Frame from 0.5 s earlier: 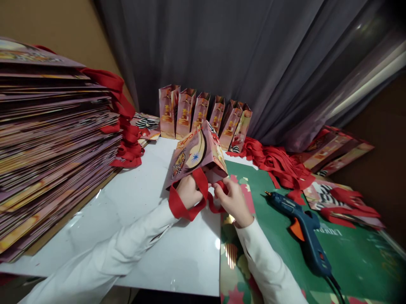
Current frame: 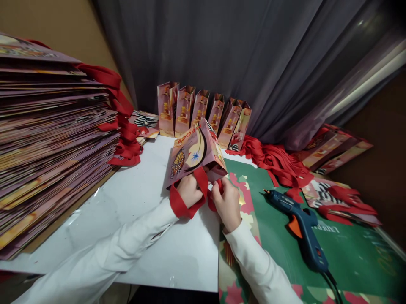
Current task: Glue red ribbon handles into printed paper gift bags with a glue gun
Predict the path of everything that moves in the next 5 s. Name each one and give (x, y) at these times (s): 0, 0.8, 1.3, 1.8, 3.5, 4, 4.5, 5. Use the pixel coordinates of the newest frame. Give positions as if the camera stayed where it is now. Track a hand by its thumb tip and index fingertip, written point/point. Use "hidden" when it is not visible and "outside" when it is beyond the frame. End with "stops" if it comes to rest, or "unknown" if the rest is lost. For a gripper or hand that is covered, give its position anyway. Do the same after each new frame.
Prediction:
pink butterfly-print paper gift bag: (197, 153) (196, 154) (196, 154) (193, 156) hidden (208, 163) (207, 159) (205, 154)
red ribbon handle: (212, 201) (213, 202) (213, 202) (213, 202) (238, 227) (247, 219) (246, 225) (245, 212)
right hand: (216, 183)/(218, 190) (215, 183)/(214, 188) (213, 184)/(215, 190) (215, 184)/(214, 190) (242, 219)/(239, 221) (224, 213)/(218, 213) (210, 207)/(207, 202) (210, 194)/(206, 198)

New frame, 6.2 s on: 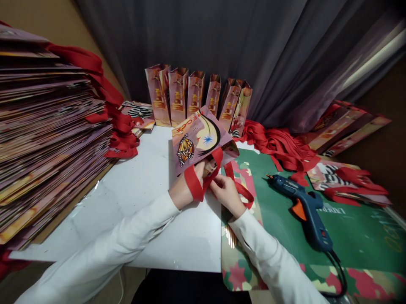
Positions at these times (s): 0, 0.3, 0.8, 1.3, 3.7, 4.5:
pink butterfly-print paper gift bag: (202, 140) (203, 142) (203, 141) (204, 140) (203, 151) (205, 153)
red ribbon handle: (246, 196) (246, 197) (246, 197) (246, 197) (222, 230) (222, 230)
left hand: (202, 177)/(209, 170) (202, 180)/(209, 173) (203, 180)/(210, 171) (204, 180)/(211, 171) (201, 178)/(204, 181) (199, 198)/(213, 190)
right hand: (209, 181)/(204, 183) (209, 180)/(206, 183) (209, 181)/(208, 182) (211, 180)/(210, 184) (221, 144)/(216, 145) (204, 136)/(210, 136)

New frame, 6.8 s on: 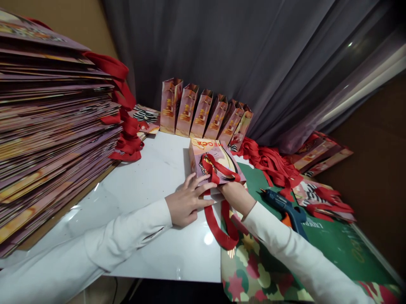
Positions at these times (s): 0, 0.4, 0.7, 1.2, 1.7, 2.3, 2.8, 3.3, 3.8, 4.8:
blue hot glue gun: (289, 211) (289, 211) (289, 211) (289, 211) (289, 211) (289, 211) (289, 211) (289, 211) (289, 211) (296, 221)
red ribbon handle: (223, 240) (224, 240) (225, 240) (227, 240) (224, 241) (230, 209) (230, 211) (228, 242) (231, 245) (231, 245)

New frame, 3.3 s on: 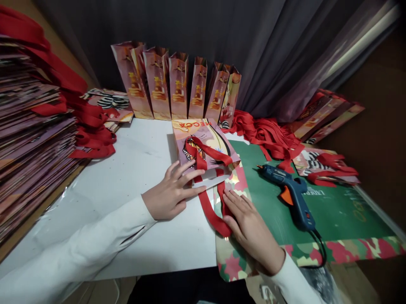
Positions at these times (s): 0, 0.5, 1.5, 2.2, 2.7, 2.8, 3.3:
blue hot glue gun: (292, 187) (292, 187) (295, 197) (233, 176) (228, 178) (227, 178) (232, 177)
right hand: (224, 215)/(222, 195) (271, 196)/(275, 189) (282, 214)/(283, 206) (242, 190)/(239, 191) (237, 191)/(234, 191) (236, 191)/(232, 190) (244, 189)/(238, 190)

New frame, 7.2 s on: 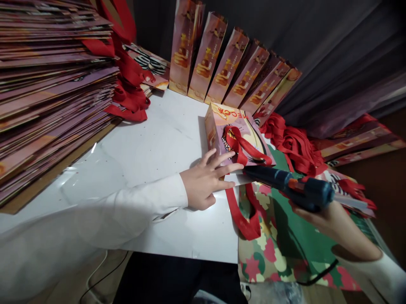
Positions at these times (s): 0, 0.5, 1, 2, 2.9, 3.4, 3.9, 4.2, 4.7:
blue hot glue gun: (293, 187) (312, 212) (309, 204) (309, 203) (309, 203) (308, 203) (342, 214) (287, 187) (267, 181)
left hand: (211, 196)/(234, 188) (211, 194)/(236, 186) (210, 193)/(236, 186) (210, 194)/(237, 186) (211, 193)/(238, 187) (210, 192)/(237, 186) (211, 190)/(239, 187) (209, 186)/(240, 186) (207, 187)/(240, 185)
right hand: (292, 205)/(292, 202) (297, 231)/(304, 230) (306, 219)/(316, 230) (251, 170)/(250, 174) (256, 170)/(257, 174) (299, 215)/(317, 230) (311, 231)/(317, 234) (286, 206)/(278, 198) (270, 200)/(265, 194)

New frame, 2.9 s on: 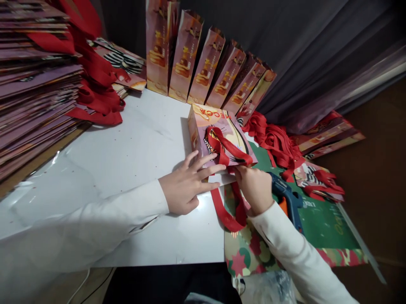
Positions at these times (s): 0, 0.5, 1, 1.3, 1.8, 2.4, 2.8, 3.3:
blue hot glue gun: (289, 197) (288, 196) (316, 204) (268, 183) (251, 179) (245, 178) (249, 179) (260, 179)
right hand: (240, 169)/(241, 172) (281, 208)/(297, 220) (291, 222)/(296, 224) (268, 201)/(261, 194) (254, 197)/(249, 191) (249, 194)/(244, 189) (253, 197)/(248, 192) (263, 194)/(259, 189)

